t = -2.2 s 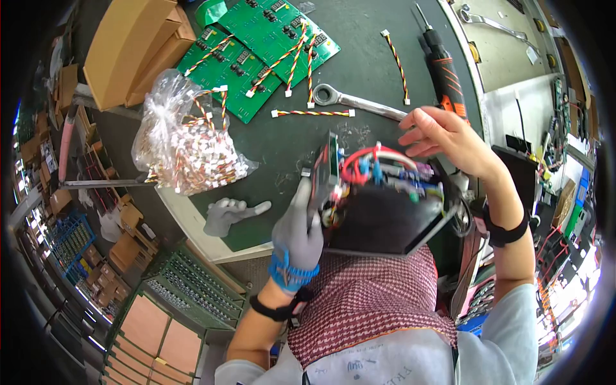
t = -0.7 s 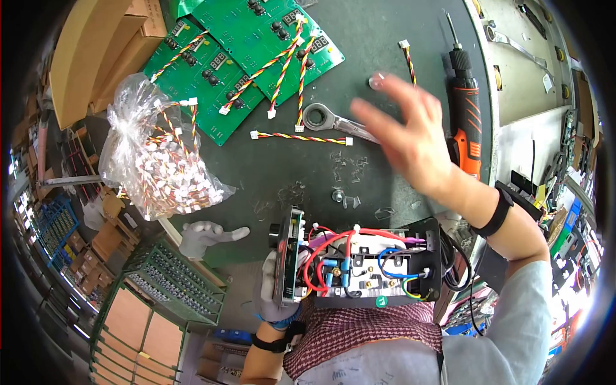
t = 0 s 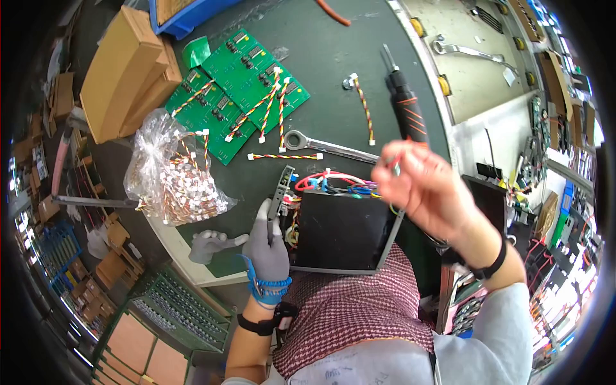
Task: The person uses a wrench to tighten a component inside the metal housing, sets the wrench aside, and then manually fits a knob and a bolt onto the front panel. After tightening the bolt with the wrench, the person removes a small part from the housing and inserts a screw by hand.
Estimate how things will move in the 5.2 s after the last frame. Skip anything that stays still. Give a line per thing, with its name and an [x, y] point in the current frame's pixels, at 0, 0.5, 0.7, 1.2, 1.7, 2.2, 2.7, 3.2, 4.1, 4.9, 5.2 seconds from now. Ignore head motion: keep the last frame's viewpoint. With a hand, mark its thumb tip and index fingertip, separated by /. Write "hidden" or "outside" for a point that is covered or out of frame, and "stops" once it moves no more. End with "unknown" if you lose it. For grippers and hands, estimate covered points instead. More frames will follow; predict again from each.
small metal knob component: [395, 169] [363, 323] [353, 282] [345, 277] [311, 271] [294, 252] [283, 248] hidden hidden hidden hidden
left hand: [273, 222]/[265, 202] [264, 231]/[267, 212] [285, 244]/[293, 239] [276, 253]/[277, 245] [286, 250]/[289, 245] [284, 240]/[292, 236] [283, 235]/[283, 226] [253, 226]/[258, 222] [260, 252]/[263, 235] [291, 269]/[259, 239] [303, 250]/[260, 233]
right hand: [408, 156]/[383, 149] [370, 322]/[358, 294] [350, 285]/[348, 267] [346, 280]/[343, 266] [314, 276]/[310, 262] [302, 253]/[304, 245] [293, 250]/[295, 241] [286, 263]/[286, 258] [291, 254]/[287, 248] [289, 249]/[286, 243] [282, 249]/[283, 243]

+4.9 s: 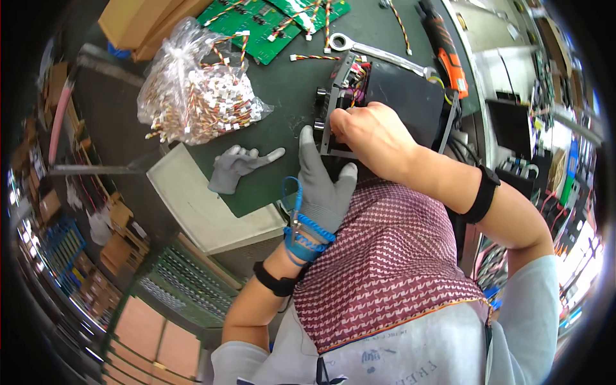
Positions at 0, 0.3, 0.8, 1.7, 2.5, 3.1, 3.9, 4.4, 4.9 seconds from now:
left hand: [350, 164]/[309, 132] [362, 141]/[310, 126] [340, 134]/[303, 118] [342, 130]/[308, 124] [343, 125]/[307, 118] [335, 121]/[296, 109] [335, 124]/[303, 107] [333, 125]/[296, 108] [279, 128]/[283, 110]
right hand: [348, 137]/[346, 128] [341, 136]/[343, 128] [340, 132]/[344, 121] [340, 130]/[345, 114] [346, 122]/[342, 114] [342, 133]/[341, 120] [355, 119]/[343, 112] [357, 136]/[348, 123] [351, 156]/[351, 143]

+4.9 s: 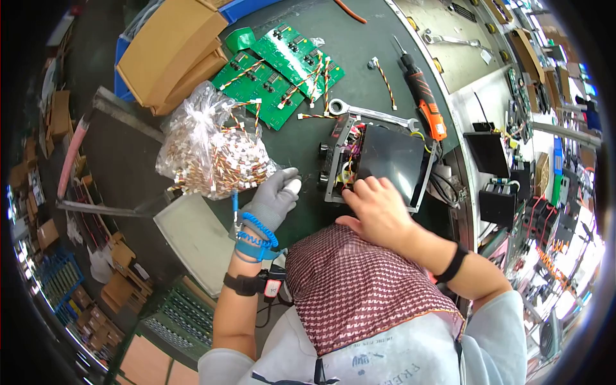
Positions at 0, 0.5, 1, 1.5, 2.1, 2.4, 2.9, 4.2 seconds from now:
black metal housing with wiring: [380, 162] [389, 136] [385, 183] stops
small metal knob component: hidden hidden hidden [388, 214] [377, 205] [389, 204] [378, 194] [354, 196]
left hand: [294, 187]/[295, 171] [340, 187]/[341, 167] [321, 226]/[312, 206] [359, 199]/[360, 187] [355, 206]/[351, 202] [349, 204]/[345, 199] [357, 187]/[370, 185] [344, 203]/[348, 192]
right hand: [353, 207]/[353, 197] [370, 177]/[380, 164] [364, 228]/[359, 217] [387, 225]/[383, 211] [381, 214]/[382, 205] [391, 211]/[392, 200] [382, 201]/[381, 193] [357, 202]/[357, 193]

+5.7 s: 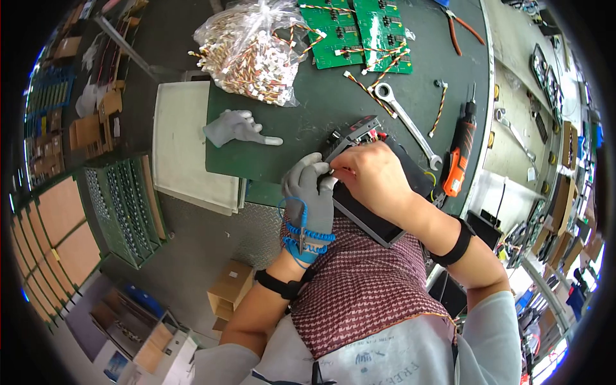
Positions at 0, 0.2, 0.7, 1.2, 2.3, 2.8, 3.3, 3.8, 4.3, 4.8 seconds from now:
left hand: [331, 177]/[324, 169] [332, 175]/[326, 169] [333, 177]/[328, 173] [333, 183]/[311, 164] [334, 184]/[314, 150] [337, 181]/[317, 149] [338, 174]/[325, 138] [339, 167]/[324, 137] [349, 170]/[326, 142] [343, 169]/[324, 142]
right hand: [343, 172]/[339, 167] [353, 170]/[352, 163] [350, 171]/[343, 160] [350, 174]/[341, 165] [354, 174]/[354, 171] [346, 171]/[353, 165] [346, 168]/[354, 161] [363, 182]/[357, 174] [346, 186]/[348, 178] [345, 184]/[348, 175]

